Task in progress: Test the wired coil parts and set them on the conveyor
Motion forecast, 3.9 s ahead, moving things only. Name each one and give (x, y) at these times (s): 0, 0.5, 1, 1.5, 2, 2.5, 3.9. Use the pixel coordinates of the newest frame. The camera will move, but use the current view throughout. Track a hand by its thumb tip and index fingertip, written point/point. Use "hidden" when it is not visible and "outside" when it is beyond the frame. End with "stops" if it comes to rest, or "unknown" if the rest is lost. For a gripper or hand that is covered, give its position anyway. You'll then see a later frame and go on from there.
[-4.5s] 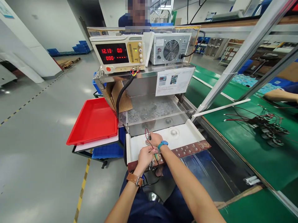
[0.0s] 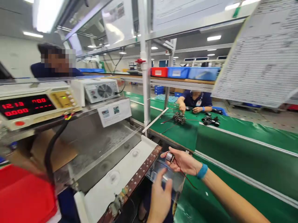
small metal coil motor with red and black wires: (170, 157) (111, 175) (106, 180) (99, 184) (107, 179) (110, 177) (112, 178)
left hand: (168, 177)/(166, 169) (128, 213)/(137, 214) (112, 213)/(124, 213) (108, 207)/(121, 205) (122, 208)/(133, 212) (117, 188)/(120, 189) (121, 186)/(120, 186)
right hand: (168, 148)/(163, 157) (115, 168)/(107, 176) (110, 175)/(100, 185) (113, 176)/(112, 176) (110, 185)/(111, 179) stops

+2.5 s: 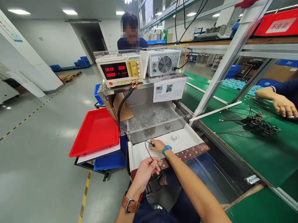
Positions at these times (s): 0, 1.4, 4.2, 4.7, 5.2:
right hand: (150, 149)/(149, 143) (150, 148)/(150, 144) outside outside (288, 192)/outside

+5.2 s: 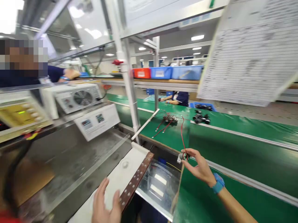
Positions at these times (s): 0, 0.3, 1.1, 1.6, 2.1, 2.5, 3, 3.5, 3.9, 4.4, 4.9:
small metal coil motor with red and black wires: (183, 157) (114, 222) (88, 207) (88, 205) (84, 209) (86, 206) (90, 204) (90, 203) (91, 204) (89, 206) (89, 201)
left hand: (114, 191)/(107, 181) (98, 212)/(91, 192) outside outside outside (87, 218)/(97, 217) (98, 212)/(100, 207) (103, 215)/(105, 212) (103, 215)/(106, 213) (101, 219)/(104, 215) (94, 215)/(95, 215)
right hand: (183, 161)/(184, 151) (125, 219)/(113, 210) (94, 209)/(83, 200) (93, 209)/(90, 205) (96, 210)/(94, 204) (96, 208)/(94, 202) (96, 209)/(95, 202) (96, 210)/(95, 201) (96, 209)/(95, 202) (96, 209)/(94, 203) (91, 206)/(93, 200)

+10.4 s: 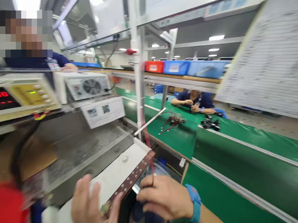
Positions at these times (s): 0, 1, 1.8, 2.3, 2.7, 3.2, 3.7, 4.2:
small metal coil motor with red and black wires: (145, 195) (88, 191) (88, 191) (90, 191) stops
left hand: (114, 192)/(95, 186) outside (84, 211)/(88, 212) (87, 201)/(89, 202) (96, 198)/(97, 196) (100, 200)/(100, 199) (101, 200)/(100, 200) (100, 204)/(99, 201)
right hand: (146, 211)/(137, 202) (94, 192)/(87, 191) (94, 194)/(90, 192) (94, 194)/(93, 191) stops

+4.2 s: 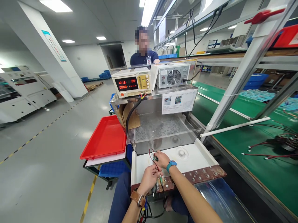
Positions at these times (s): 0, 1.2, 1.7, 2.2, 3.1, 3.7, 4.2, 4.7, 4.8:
small metal coil motor with red and black wires: (156, 159) (285, 157) hidden hidden hidden hidden hidden hidden hidden
small metal coil motor with red and black wires: hidden hidden hidden outside (153, 157) (156, 157) stops
right hand: (155, 161)/(155, 158) (274, 154)/(275, 156) outside outside (153, 153)/(157, 155) (154, 161)/(156, 157) stops

